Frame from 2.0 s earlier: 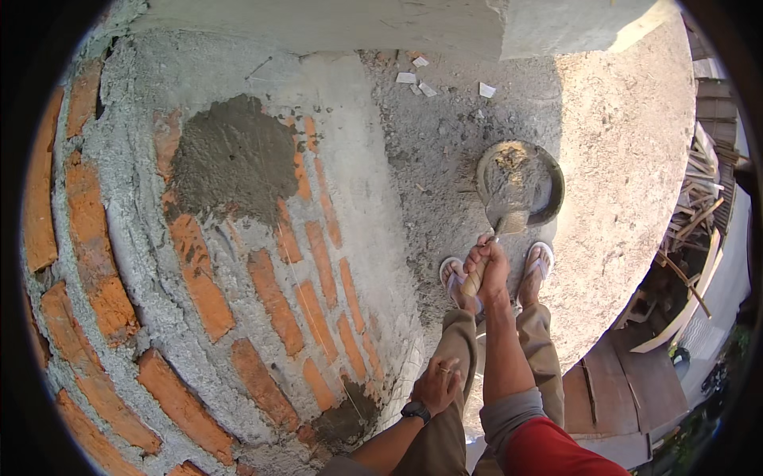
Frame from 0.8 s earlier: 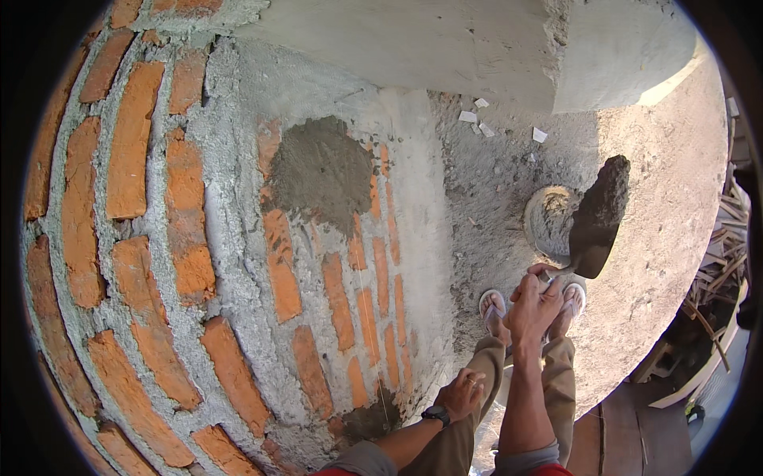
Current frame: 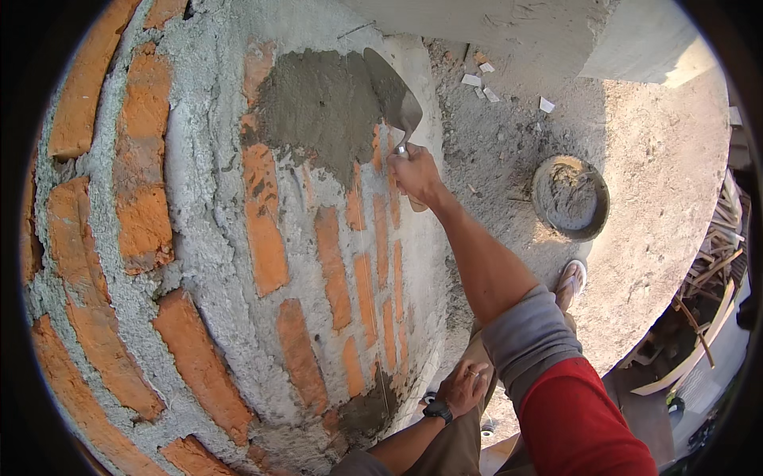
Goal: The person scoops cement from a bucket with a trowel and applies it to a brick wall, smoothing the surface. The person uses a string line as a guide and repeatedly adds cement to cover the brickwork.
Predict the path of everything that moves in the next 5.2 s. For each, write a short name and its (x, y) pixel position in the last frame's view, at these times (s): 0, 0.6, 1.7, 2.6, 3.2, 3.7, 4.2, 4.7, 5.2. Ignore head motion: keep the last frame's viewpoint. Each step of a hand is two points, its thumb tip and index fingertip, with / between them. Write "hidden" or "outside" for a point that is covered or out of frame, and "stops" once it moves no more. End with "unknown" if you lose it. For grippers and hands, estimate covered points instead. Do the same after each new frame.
steel trowel with wooden handle: (397, 105) (502, 187) (579, 215) (427, 148) (388, 198) (477, 161) (417, 222) (401, 111) (431, 208)
left hand: (483, 379)/(481, 366) (485, 382)/(485, 363) (491, 382)/(490, 369) (487, 385)/(486, 374) (488, 384)/(491, 365) (492, 377)/(491, 366) (501, 377)/(502, 365) (499, 382)/(497, 370) (497, 381)/(496, 370)
right hand: (394, 161)/(396, 166) (440, 283)/(437, 285) (572, 254)/(572, 264) (410, 207)/(414, 213) (378, 271)/(381, 274) (447, 256)/(444, 255) (401, 296)/(402, 288) (412, 179)/(420, 189) (431, 299)/(422, 303)

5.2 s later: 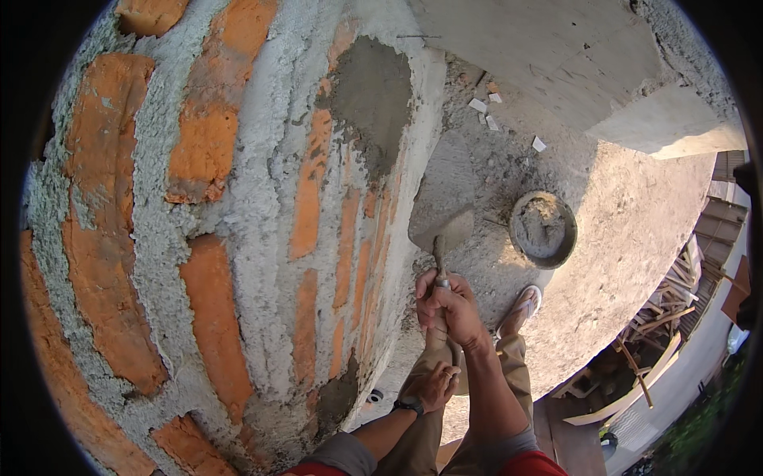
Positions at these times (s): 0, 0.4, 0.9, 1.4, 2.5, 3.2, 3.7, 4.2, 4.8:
steel trowel with wooden handle: (442, 212) (394, 142) (617, 294) (551, 289) (562, 281) (509, 319) (528, 300) (498, 312) (490, 292)
white plastic bucket: (474, 363) (474, 363) (474, 363) (468, 367) (481, 327) (488, 314) (503, 297) (519, 300) (505, 293)
left hand: (454, 381)/(453, 371) (455, 385)/(458, 374) (455, 351)/(453, 346) (471, 351)/(473, 345) (450, 323)/(439, 312) (448, 327)/(437, 315) (456, 314)/(448, 302) (465, 317)/(460, 306) (446, 312)/(437, 313)
right hand: (428, 291)/(418, 294) (379, 221)/(386, 214) (563, 313)/(566, 311) (536, 317)/(541, 319) (543, 322)/(541, 323) (505, 340)/(507, 346) (520, 335)/(525, 338) (506, 350)/(501, 356) (504, 338)/(505, 341)

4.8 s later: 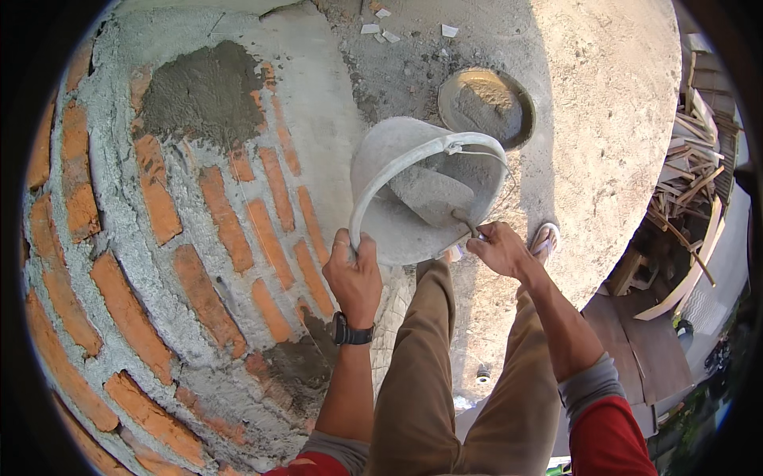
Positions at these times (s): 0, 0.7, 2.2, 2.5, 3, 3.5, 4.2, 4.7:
steel trowel with wooden handle: (435, 199) (548, 36) (466, 215) (564, 20) (357, 201) (477, 209) (490, 159) (344, 81)
white plastic bucket: (426, 190) (398, 234) (445, 196) (429, 213) (459, 220) (446, 201) (428, 192) (482, 233)
left hand: (362, 238)/(357, 242) (373, 277)/(372, 279) (383, 233)/(378, 232) (395, 259)/(389, 260) (420, 269)/(414, 269) (412, 254)/(400, 234) (397, 235)/(389, 236) (455, 290)/(451, 278)
right hand: (472, 246)/(483, 250) (407, 77)/(415, 73) (499, 283)/(502, 290) (495, 166)/(486, 159) (394, 280)/(402, 267) (476, 245)/(484, 255) (507, 240)/(503, 245) (359, 139)/(370, 133)

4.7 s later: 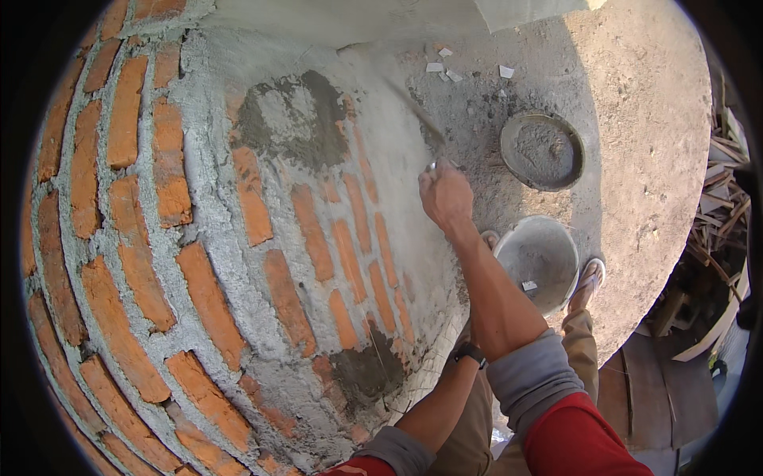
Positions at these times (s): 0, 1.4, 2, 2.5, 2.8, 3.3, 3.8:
steel trowel with wooden handle: (423, 121) (375, 96) (355, 103) (351, 100) (391, 160) (542, 173) (547, 160)
left hand: (507, 318)/(504, 307) (356, 252)/(344, 244) (355, 253)/(344, 242) (352, 255)/(341, 241) (352, 251)/(342, 241) (355, 258)/(348, 249) (374, 267)/(370, 258)
right hand: (436, 175)/(445, 169) (403, 127)/(424, 133) (384, 115)/(409, 128) (379, 116)/(406, 133) (417, 172)/(439, 185) (560, 206)/(569, 209) (558, 185)/(565, 196)

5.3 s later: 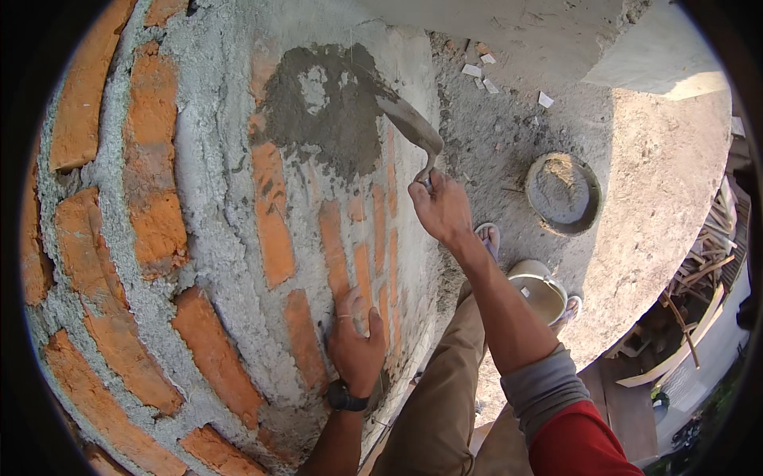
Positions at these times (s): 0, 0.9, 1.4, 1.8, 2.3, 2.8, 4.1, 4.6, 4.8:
steel trowel with wooden handle: (408, 123) (568, 114) (407, 152) (397, 210) (424, 193) (553, 238) (562, 209) stops
small white tile shard: hidden hidden hidden hidden hidden hidden (422, 250) (375, 188) (377, 197)
left hand: (372, 313)/(354, 290) (371, 314)/(353, 286) (371, 315)/(356, 287) (370, 314)/(356, 287) (372, 347)/(360, 330) (398, 348)/(406, 338) (415, 247)/(402, 227) (379, 254)/(359, 228) (378, 251)/(356, 217)
right hand: (416, 191)/(425, 192) (456, 163)/(453, 162) (402, 212)/(408, 220) (417, 278)/(418, 286) (441, 261)/(440, 258) (538, 268)/(544, 273) (427, 268)/(438, 255) (370, 207)/(381, 198) (372, 215)/(381, 198)

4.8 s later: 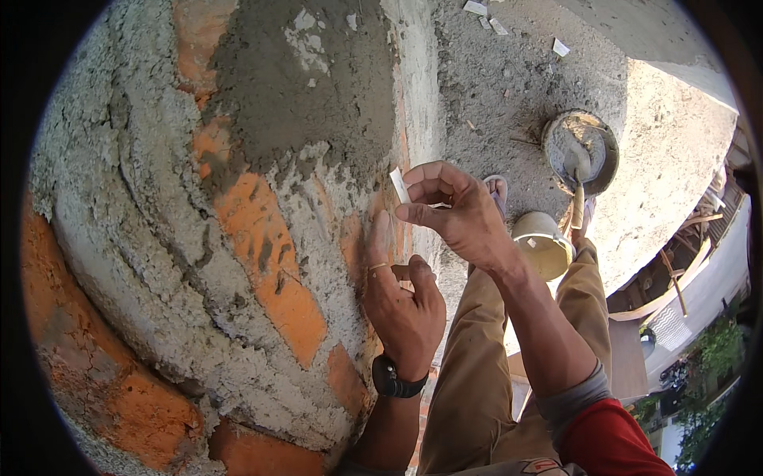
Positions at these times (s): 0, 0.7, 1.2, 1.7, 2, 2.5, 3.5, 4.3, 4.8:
small white tile shard: (399, 186) (383, 196) (390, 173) (379, 93) (374, 66) stops
left hand: (410, 258)/(376, 216) (405, 246)/(372, 203) (405, 244)/(379, 210) (402, 247)/(388, 225) (402, 248)/(389, 229) (402, 252)/(393, 232) (402, 251)/(398, 234) stops
right hand: (397, 213)/(403, 184) (394, 224)/(396, 210) (388, 199)/(397, 190) (378, 119)/(392, 120) (376, 92)/(389, 91) (388, 73)/(390, 76) (382, 10)/(388, 19) (405, 129)/(416, 127) (384, 85)/(393, 71)

